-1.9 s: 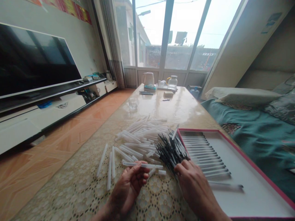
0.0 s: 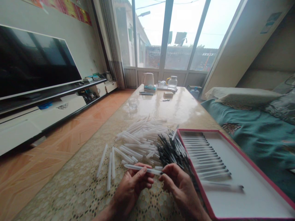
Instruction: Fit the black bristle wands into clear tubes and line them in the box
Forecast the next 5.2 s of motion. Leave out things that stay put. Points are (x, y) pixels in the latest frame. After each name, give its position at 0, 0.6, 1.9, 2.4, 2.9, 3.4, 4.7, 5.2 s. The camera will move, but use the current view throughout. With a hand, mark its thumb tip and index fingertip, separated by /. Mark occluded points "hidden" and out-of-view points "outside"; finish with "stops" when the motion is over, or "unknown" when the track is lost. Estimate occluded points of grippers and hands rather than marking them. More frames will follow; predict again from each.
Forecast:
clear pen tube: (143, 169) (144, 169) (145, 170) (145, 171) (147, 173) (151, 171) (160, 170) (157, 171)
short clear cap: hidden hidden hidden hidden hidden hidden (141, 162) (145, 167)
left hand: (148, 169)/(150, 169) (149, 169)/(150, 169) (150, 170)/(152, 170) (150, 171)/(152, 171) (153, 175)/(155, 175) (156, 177)/(156, 174) (140, 158)/(139, 160) (147, 165)/(144, 169)
right hand: (161, 174)/(163, 175) (163, 174)/(163, 179) (163, 174)/(164, 185) (163, 174)/(165, 188) unknown

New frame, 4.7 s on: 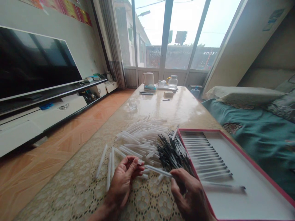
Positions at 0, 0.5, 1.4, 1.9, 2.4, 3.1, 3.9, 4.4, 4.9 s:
clear pen tube: (159, 171) (156, 172) (165, 187) (213, 173) (219, 179) (219, 184) stops
capped clear pen with black end: (224, 185) (224, 185) (224, 185) (224, 185) (224, 185) (222, 188) (218, 182) stops
short clear cap: (140, 162) (145, 168) hidden hidden hidden hidden hidden hidden hidden
left hand: (140, 159)/(138, 160) (147, 166)/(144, 170) (159, 186)/(158, 185) (155, 175)/(155, 170) (155, 174)/(155, 171) (155, 174)/(155, 172) (154, 173)/(153, 173) stops
right hand: (172, 180)/(170, 182) (168, 181)/(167, 183) (169, 188)/(170, 200) (217, 174)/(213, 175) (225, 186)/(220, 184) (229, 184)/(224, 173) (222, 170)/(225, 169) (195, 168)/(192, 171) (189, 158)/(186, 160)

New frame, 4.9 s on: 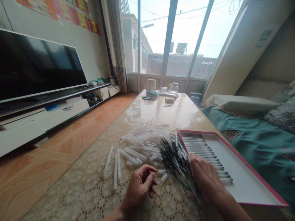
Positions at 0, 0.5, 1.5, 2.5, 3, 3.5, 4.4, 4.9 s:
thin black wand: hidden hidden hidden (162, 168) (145, 164) hidden hidden hidden
left hand: (157, 172)/(157, 173) (151, 164)/(149, 166) (147, 161)/(147, 163) (143, 159)/(144, 162) (144, 164)/(146, 163) (145, 164)/(148, 165) (148, 165)/(150, 166) (149, 166)/(151, 166)
right hand: (190, 160)/(187, 162) (154, 150)/(151, 150) (171, 166)/(170, 169) (171, 172)/(168, 174) (182, 158)/(179, 161) (174, 174)/(170, 176) (172, 172)/(169, 175) (163, 173)/(164, 175)

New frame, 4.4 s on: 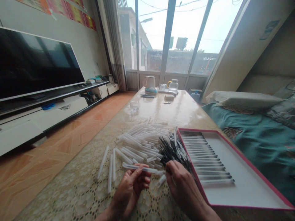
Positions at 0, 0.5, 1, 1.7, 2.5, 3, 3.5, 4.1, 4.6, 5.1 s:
clear pen tube: (141, 168) (141, 169) (142, 170) (143, 169) (143, 169) (143, 170) (146, 172) (164, 152) (156, 162) (153, 167)
left hand: (144, 167)/(146, 168) (145, 168)/(147, 168) (147, 168)/(149, 169) (147, 168)/(149, 169) (147, 168)/(150, 169) (149, 170)/(151, 171) (154, 175)/(155, 172) (155, 188)/(160, 192) (137, 160)/(136, 155) (138, 162)/(136, 161)
right hand: (170, 174)/(167, 177) (160, 175)/(161, 178) (161, 170)/(162, 182) (159, 173)/(160, 178) (160, 173)/(161, 180) (160, 170)/(162, 185) (159, 174)/(159, 180) (172, 162)/(170, 165) (169, 170)/(169, 176) (168, 175)/(169, 182)

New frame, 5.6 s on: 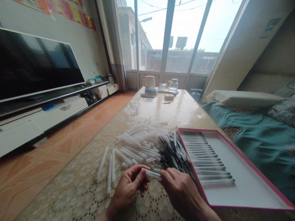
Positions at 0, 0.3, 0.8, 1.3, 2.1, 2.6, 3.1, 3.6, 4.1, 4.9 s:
clear pen tube: (153, 174) (154, 176) (168, 158) (211, 182) (221, 187) stops
clear pen tube: hidden hidden hidden hidden hidden hidden (153, 168) (142, 166) (133, 161) (147, 173)
thin black wand: hidden hidden hidden hidden hidden hidden hidden hidden (162, 172) (167, 181)
left hand: (148, 171)/(150, 171) (149, 173)/(150, 174) (147, 167)/(146, 159) (146, 165)/(145, 161) (142, 164)/(140, 163) (138, 162)/(138, 161) (151, 172)/(153, 165) (140, 163)/(140, 164) (134, 162)/(133, 161) (148, 173)/(149, 172)
right hand: (162, 179)/(161, 183) (161, 182)/(163, 190) (175, 163)/(171, 164) (217, 181)/(218, 185) (178, 167)/(176, 169) (164, 160)/(162, 162) (169, 169)/(171, 174) (171, 177)/(172, 184) (170, 176)/(170, 184) (176, 171)/(168, 174)

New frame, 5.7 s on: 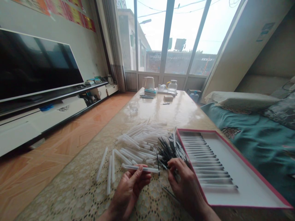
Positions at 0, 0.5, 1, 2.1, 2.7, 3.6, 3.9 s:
clear pen tube: (142, 169) (143, 169) (143, 170) (144, 170) (144, 170) (146, 174) (145, 174)
small black end plug: hidden (162, 173) hidden (162, 174) (163, 176) (164, 179) hidden
left hand: (144, 168)/(145, 168) (145, 169)/(147, 168) (146, 169)/(148, 169) (146, 170)/(148, 169) (147, 170)/(149, 169) (150, 174)/(152, 173) (153, 177)/(155, 175)
right hand: (171, 171)/(168, 171) (162, 175)/(162, 178) (162, 172)/(163, 182) (163, 175)/(163, 183) (163, 174)/(163, 183) (164, 170)/(163, 189) (160, 179)/(158, 179)

